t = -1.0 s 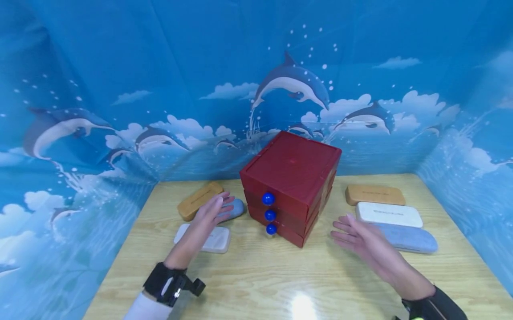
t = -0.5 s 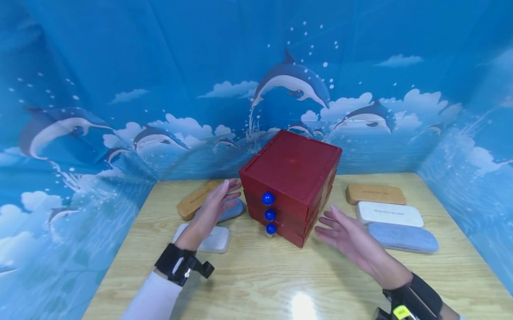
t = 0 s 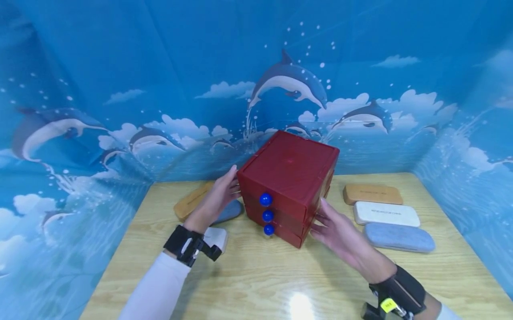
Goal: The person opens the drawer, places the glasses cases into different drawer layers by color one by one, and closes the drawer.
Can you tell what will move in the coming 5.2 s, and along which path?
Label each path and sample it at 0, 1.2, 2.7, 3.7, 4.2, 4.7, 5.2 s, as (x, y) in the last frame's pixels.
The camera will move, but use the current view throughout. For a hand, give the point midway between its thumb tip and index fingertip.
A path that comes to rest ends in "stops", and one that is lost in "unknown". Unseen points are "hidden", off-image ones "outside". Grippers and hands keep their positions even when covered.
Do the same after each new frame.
red three-drawer cabinet: (289, 185) (290, 183) (307, 183) stops
red drawer with blue knob: (271, 196) (278, 198) (309, 199) stops
left hand: (241, 170) (255, 171) (276, 181) stops
right hand: (315, 201) (316, 190) (339, 177) (337, 175) (358, 183) (319, 215) (308, 208)

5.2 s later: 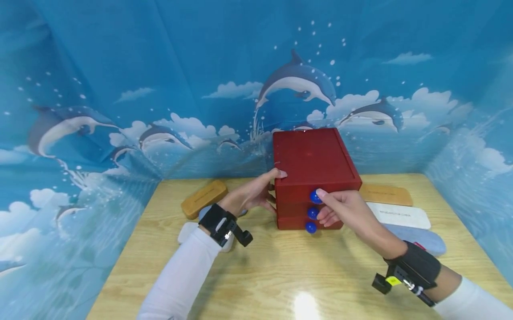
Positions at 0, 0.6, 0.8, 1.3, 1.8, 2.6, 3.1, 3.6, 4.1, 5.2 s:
red drawer with blue knob: (317, 193) (317, 197) (318, 199) (320, 202) (320, 204) (321, 207) (321, 209) (322, 211) (324, 216) (324, 220)
right hand: (317, 203) (318, 207) (319, 210) (321, 218) (322, 223) (324, 233) (325, 238) (326, 244) (329, 253) (331, 263)

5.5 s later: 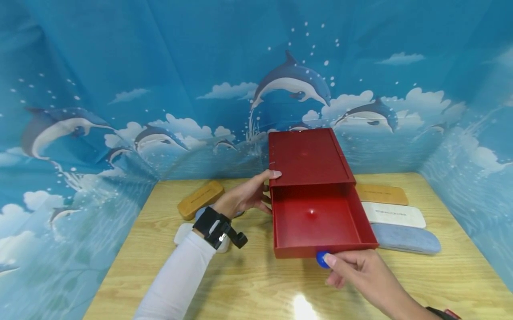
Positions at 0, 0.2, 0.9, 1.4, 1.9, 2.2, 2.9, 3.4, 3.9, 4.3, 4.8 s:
right hand: (326, 263) (326, 264) (323, 277) (324, 281) (339, 257) (351, 252) (372, 237) (378, 237) stops

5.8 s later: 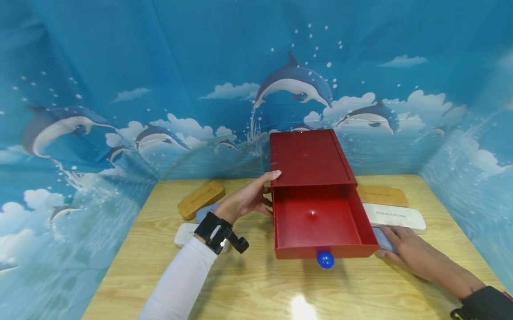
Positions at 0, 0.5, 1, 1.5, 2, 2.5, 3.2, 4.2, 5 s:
light blue glasses case: (405, 246) (405, 247) (405, 245) (406, 242) (405, 236) (405, 229) (407, 218) (399, 202) (359, 198)
right hand: (376, 240) (375, 239) (380, 239) (384, 235) (383, 230) (384, 224) (384, 213) (374, 197) (335, 198)

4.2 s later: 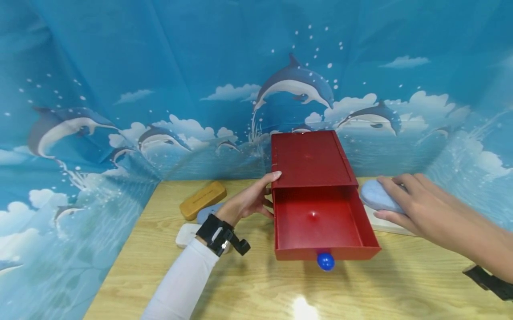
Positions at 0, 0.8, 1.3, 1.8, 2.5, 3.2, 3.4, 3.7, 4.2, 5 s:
light blue glasses case: (400, 204) (360, 200) (341, 201) (328, 210) (315, 214) (312, 208) stops
right hand: (375, 198) (335, 199) (317, 201) (303, 211) (288, 216) (289, 212) (289, 211) (288, 211) (288, 211) (294, 213)

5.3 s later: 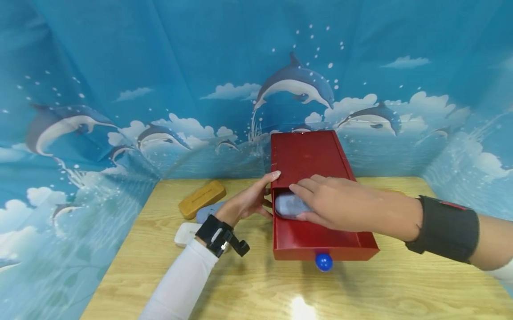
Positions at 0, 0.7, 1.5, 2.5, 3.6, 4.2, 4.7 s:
left hand: (279, 175) (277, 174) (277, 174) (268, 182) (231, 210) (230, 210) (235, 207)
right hand: (296, 206) (336, 156) (328, 174) stops

